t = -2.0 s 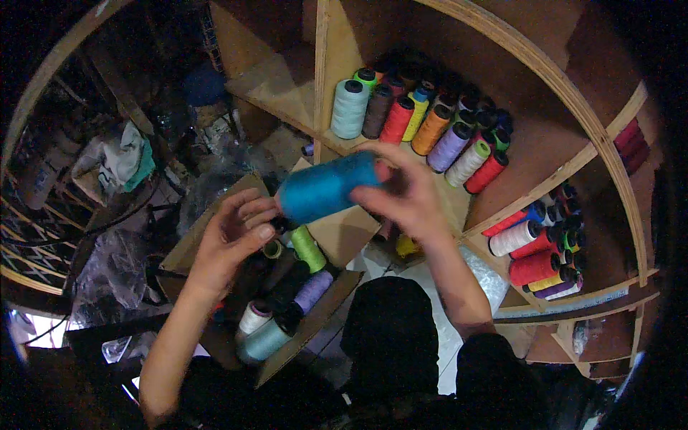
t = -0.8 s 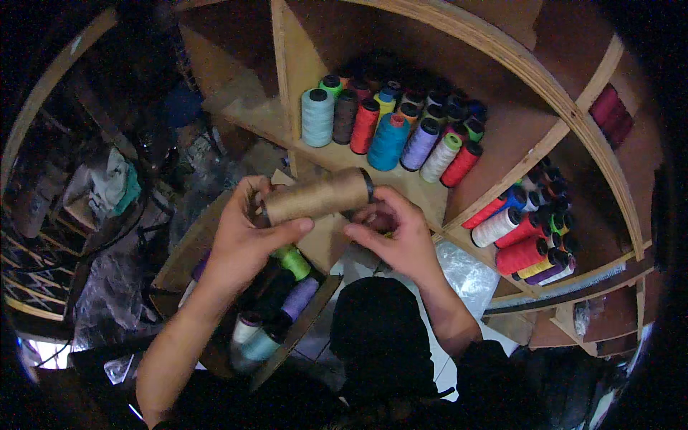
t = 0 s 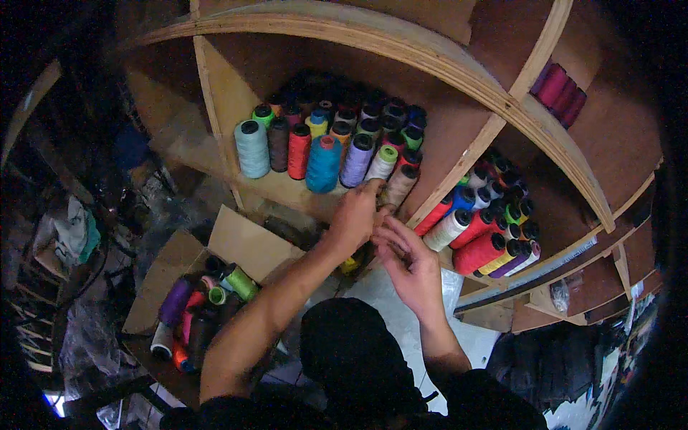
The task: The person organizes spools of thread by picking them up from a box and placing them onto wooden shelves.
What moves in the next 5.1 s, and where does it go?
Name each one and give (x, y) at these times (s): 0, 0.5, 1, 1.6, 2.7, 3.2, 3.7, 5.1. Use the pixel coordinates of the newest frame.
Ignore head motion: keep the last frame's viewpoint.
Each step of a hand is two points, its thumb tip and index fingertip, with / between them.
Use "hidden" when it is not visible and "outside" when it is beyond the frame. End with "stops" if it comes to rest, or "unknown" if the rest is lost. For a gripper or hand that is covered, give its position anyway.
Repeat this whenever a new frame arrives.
lime green thread spool: (240, 283) (240, 283) (250, 290) (274, 250) (315, 218) (359, 177) (354, 180) (351, 178)
black thread spool: hidden hidden hidden (221, 302) (267, 232) (286, 266) (260, 267) (380, 187)
left hand: (389, 210)/(380, 185) (372, 206)/(367, 194) (244, 340)/(230, 315) (200, 321)/(190, 287) (295, 243)/(295, 223) (302, 264)/(295, 255) (276, 263)/(271, 249) (209, 295)/(204, 280)
right hand: (386, 248)/(394, 217) (377, 256)/(373, 244) (241, 277)/(231, 256) (290, 249)/(289, 218) (321, 196)/(365, 197) (362, 162)/(387, 146) (357, 168)/(369, 143) (392, 183)/(396, 153)

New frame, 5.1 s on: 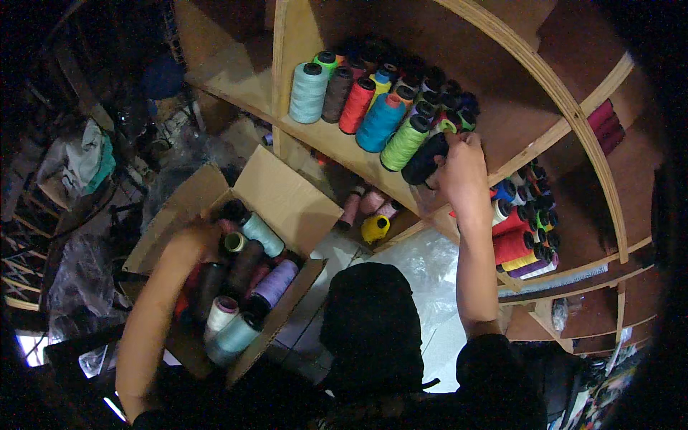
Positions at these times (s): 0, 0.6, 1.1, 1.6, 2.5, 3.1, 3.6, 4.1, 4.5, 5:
dark purple thread spool: hidden (194, 247) (313, 133) (332, 108) stops
dark brown thread spool: (244, 267) (244, 267) (244, 267) (255, 262) (347, 130) (352, 127) stops
lavender thread spool: (275, 283) (275, 283) (275, 283) (275, 283) (275, 283) (275, 283) (279, 279) (436, 171) (444, 185) (444, 182)
left hand: (224, 241)/(220, 224) (211, 228)/(212, 209) (264, 176)/(250, 139) (255, 281)/(245, 251) (351, 155)/(329, 122) (314, 186)/(299, 182) (275, 291)/(269, 269) (420, 195)/(416, 152) (420, 206)/(414, 181) (434, 201)/(413, 192)
right hand: (439, 159)/(449, 130) (339, 203)/(335, 170) (312, 155)/(328, 130) (330, 128)/(350, 121) (346, 242)/(344, 224) (343, 237)/(336, 222) (347, 232)/(341, 220) (346, 254)/(337, 244) (348, 254)/(340, 234) (349, 253)/(344, 228)

